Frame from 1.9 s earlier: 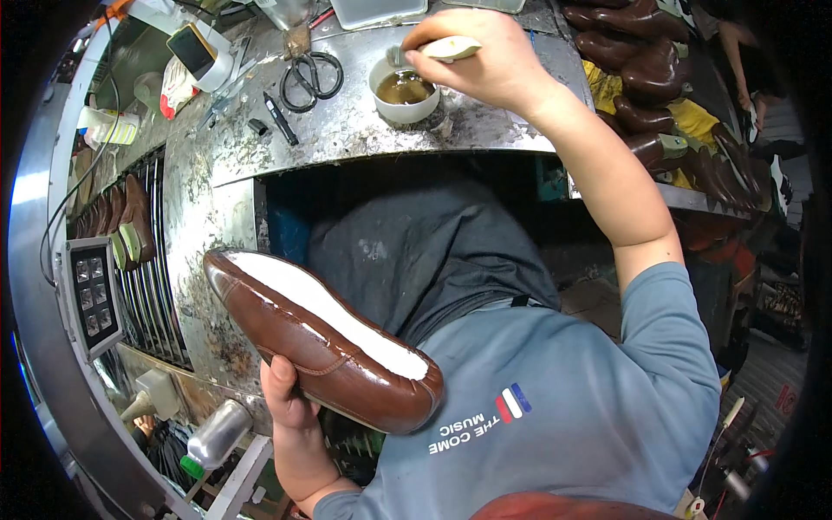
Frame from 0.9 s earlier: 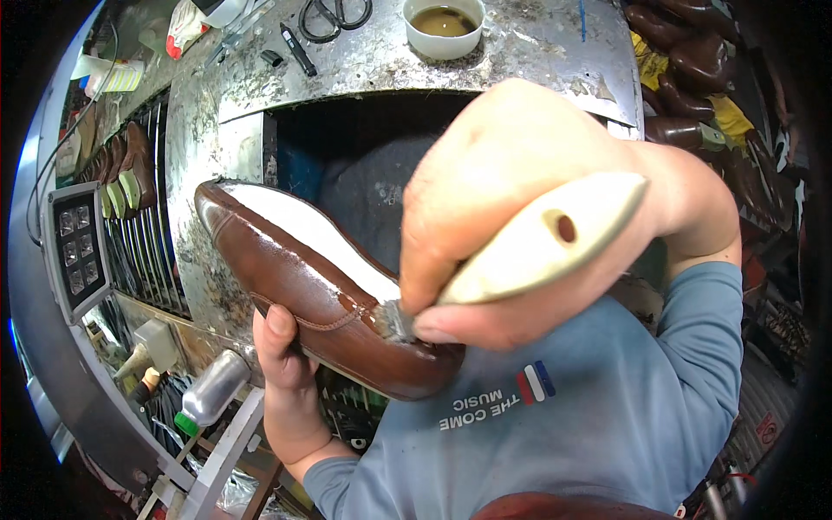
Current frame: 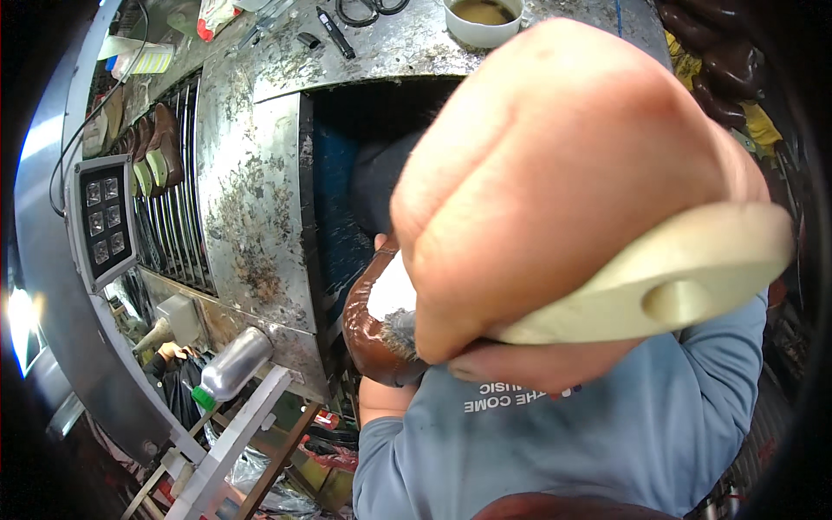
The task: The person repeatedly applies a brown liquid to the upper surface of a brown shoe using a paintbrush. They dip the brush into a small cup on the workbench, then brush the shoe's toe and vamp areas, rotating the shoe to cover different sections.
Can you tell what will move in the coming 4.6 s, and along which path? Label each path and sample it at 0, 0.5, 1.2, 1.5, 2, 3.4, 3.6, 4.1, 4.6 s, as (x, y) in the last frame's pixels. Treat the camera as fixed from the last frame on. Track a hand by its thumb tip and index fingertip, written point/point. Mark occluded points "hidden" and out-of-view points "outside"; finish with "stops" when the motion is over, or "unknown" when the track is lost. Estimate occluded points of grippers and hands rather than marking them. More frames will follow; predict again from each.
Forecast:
paintbrush with cream handle: (572, 312) (414, 254) (497, 169) (523, 84) (554, 91) (732, 96) (714, 63) (702, 62) (644, 63)
brown leather shoe on a last: (377, 318) (365, 361) (396, 307) (368, 264) (203, 215) (173, 147) stops
left hand: (421, 241)/(481, 228) (466, 245)/(537, 252) (446, 250)/(518, 241) (284, 248)/(332, 208) (206, 222)/(195, 217) (201, 193)/(178, 191) (236, 204)/(210, 196) (302, 204)/(274, 180) (440, 302)/(482, 164)
right hand: (493, 319)/(477, 298) (461, 284)/(447, 274) (446, 243)/(413, 219) (549, 98)/(514, 71) (573, 101)/(547, 82) (712, 89)/(724, 78) (712, 73)/(713, 54) unknown

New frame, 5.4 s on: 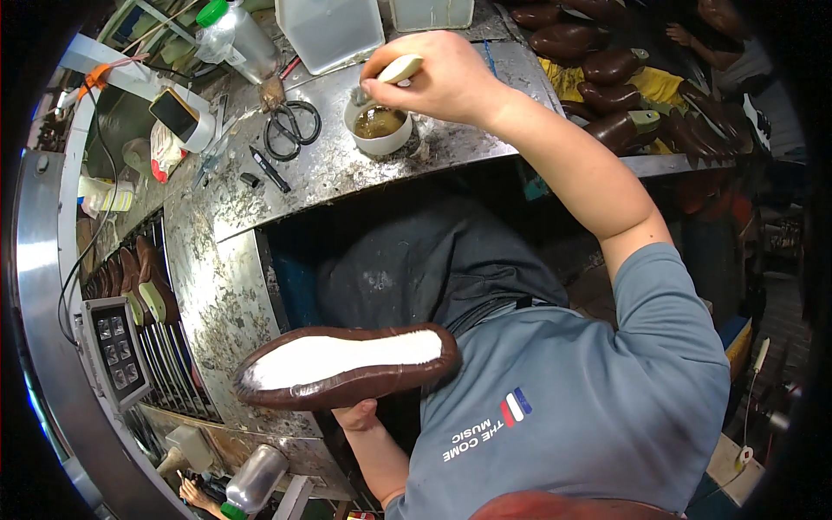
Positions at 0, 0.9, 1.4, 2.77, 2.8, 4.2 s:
paintbrush with cream handle: (387, 77) (427, 235) (425, 252) (436, 364) (436, 361) (441, 325)
brown leather shoe on a last: (347, 367) (356, 376) (355, 374) (318, 356) (315, 356) (346, 366)
left hand: (370, 406)/(332, 353) (343, 418)/(335, 402) (340, 418)/(318, 391) (377, 357)/(300, 308) (383, 361)/(303, 308) (327, 400)/(340, 336)
right hand: (369, 89)/(372, 75) (410, 266)/(385, 239) (394, 300)/(378, 281) (429, 410)/(390, 384) (427, 409)/(388, 384) (409, 354)/(401, 345)

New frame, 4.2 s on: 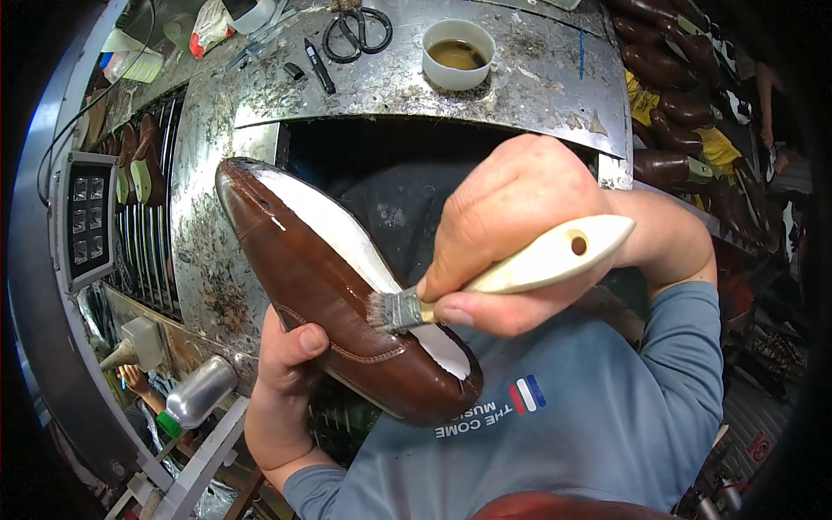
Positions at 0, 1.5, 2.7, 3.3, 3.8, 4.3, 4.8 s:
paintbrush with cream handle: (494, 279) (490, 215) (559, 325) (416, 248) (426, 222) (523, 147) (547, 143)
brown leather shoe on a last: (345, 296) (336, 303) (362, 311) (344, 367) (366, 346) (263, 277) (148, 193)
left hand: (316, 331)/(344, 260) (264, 308)/(304, 259) (335, 293)/(383, 258) (429, 268)/(495, 269) (395, 259)/(463, 242) (224, 283)/(241, 253) (146, 193)/(125, 200)
right hand: (445, 303)/(439, 289) (448, 261)/(444, 234) (495, 379)/(487, 357) (409, 322)/(399, 302) (390, 306)/(360, 278) (550, 172)/(512, 144) (572, 148)/(548, 135)

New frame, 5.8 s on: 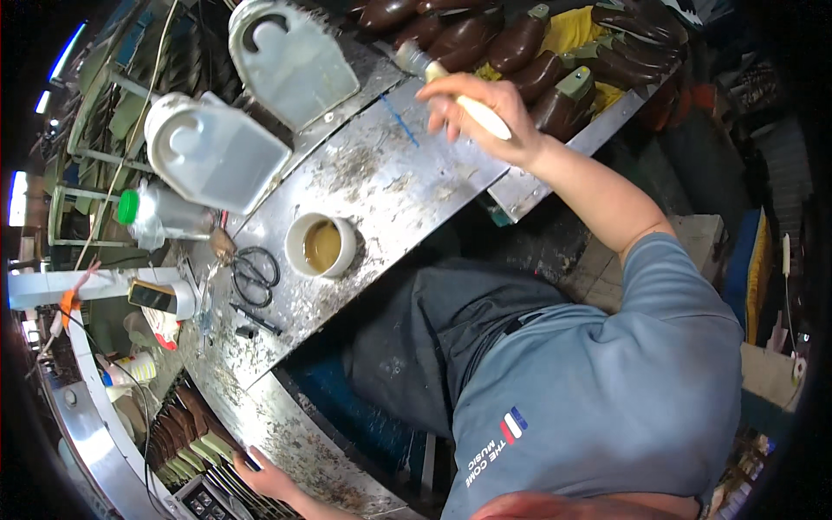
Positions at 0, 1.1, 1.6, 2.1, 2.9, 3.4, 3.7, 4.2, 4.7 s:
paintbrush with cream handle: (451, 88) (389, 247) (316, 215) (299, 221) (381, 377) (388, 397) (429, 411) (448, 432) (410, 466)
brown leather shoe on a last: hidden (454, 377) (421, 436) (390, 467) (402, 470) (399, 469) (391, 464) (381, 457) (369, 454)
left hand: (250, 449)/(234, 455) (430, 431)/(375, 328) (440, 472)/(410, 410) (426, 466)/(371, 438) (392, 489)/(383, 490) (394, 494)/(386, 493) (361, 476)/(355, 477) (355, 454)/(318, 458) (397, 440)/(349, 435)
right hand: (437, 111)/(420, 100) (435, 371)/(347, 284) (307, 249)/(306, 224) (290, 246)/(282, 231) (387, 400)/(361, 395) (387, 432)/(372, 426) (428, 441)/(413, 439) (440, 459)/(419, 456) (410, 486)/(377, 483)

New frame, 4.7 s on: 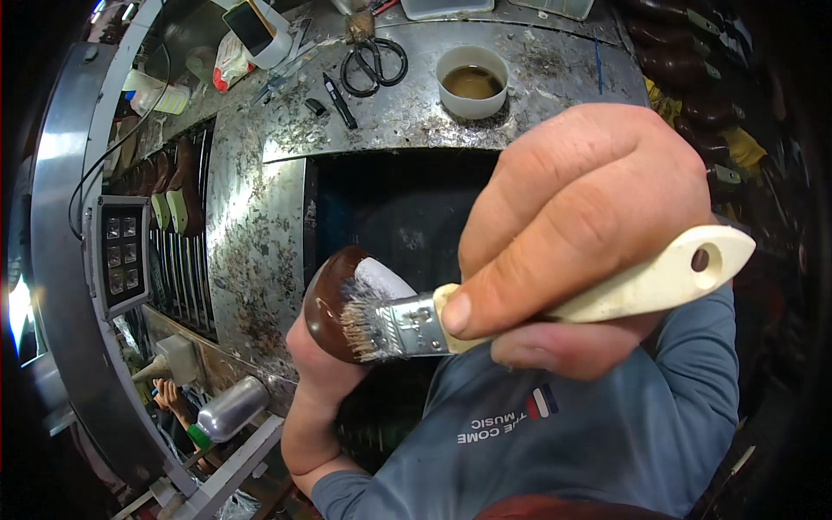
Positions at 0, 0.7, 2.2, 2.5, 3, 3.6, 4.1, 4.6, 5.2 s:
paintbrush with cream handle: (546, 305) (488, 243) (497, 47) (501, 59) (459, 246) (542, 323) (497, 285) (350, 267) (413, 223)
brown leather shoe on a last: (351, 302) (365, 305) (376, 324) (375, 320) (380, 320) (377, 322) (370, 371) (404, 367) (385, 347)
left hand: (389, 309)/(352, 264) (413, 381)/(386, 295) (312, 334)/(346, 297) (303, 331)/(345, 293) (313, 332)/(353, 290) (308, 308)/(356, 266) (405, 295)/(476, 272) (459, 290)/(517, 286) (393, 294)/(468, 296)
right hand: (498, 345)/(463, 308) (437, 267)/(412, 247) (476, 54)/(474, 42) (482, 69)/(478, 53) (415, 296)/(411, 274) (470, 359)/(459, 345) (437, 347)/(416, 328) (375, 340)/(352, 324) (374, 290)/(342, 261)

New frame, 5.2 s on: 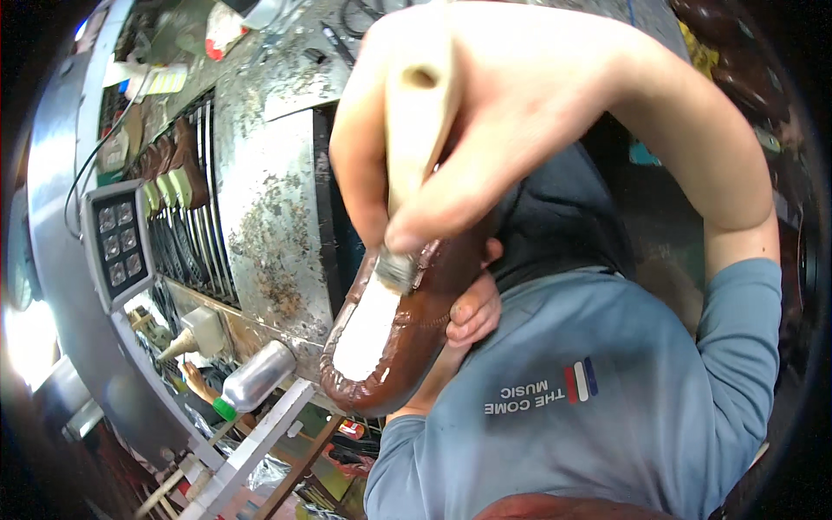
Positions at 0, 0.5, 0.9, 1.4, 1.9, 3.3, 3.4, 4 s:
paintbrush with cream handle: (413, 162) (527, 89) (580, 72) (590, 60) (654, 41) (567, 15) outside outside
brown leather shoe on a last: (397, 318) (231, 238) (192, 184) (206, 160) (195, 151) stops
brown leather shoe on a last: hidden hidden hidden hidden hidden (472, 238) (460, 245) (404, 273)
left hand: (412, 249)/(496, 250) (232, 247)/(224, 234) (188, 185)/(175, 193) (193, 155)/(181, 172) (262, 207)/(239, 186) (450, 331)/(479, 205) (448, 333)/(469, 210) (422, 325)/(400, 252)
right hand: (359, 260)/(325, 221) (560, 110)/(507, 78) (608, 77)/(581, 62) (608, 59)/(597, 48) (635, 48)/(621, 22) (502, 59)/(482, 8) (506, 13)/outside outside

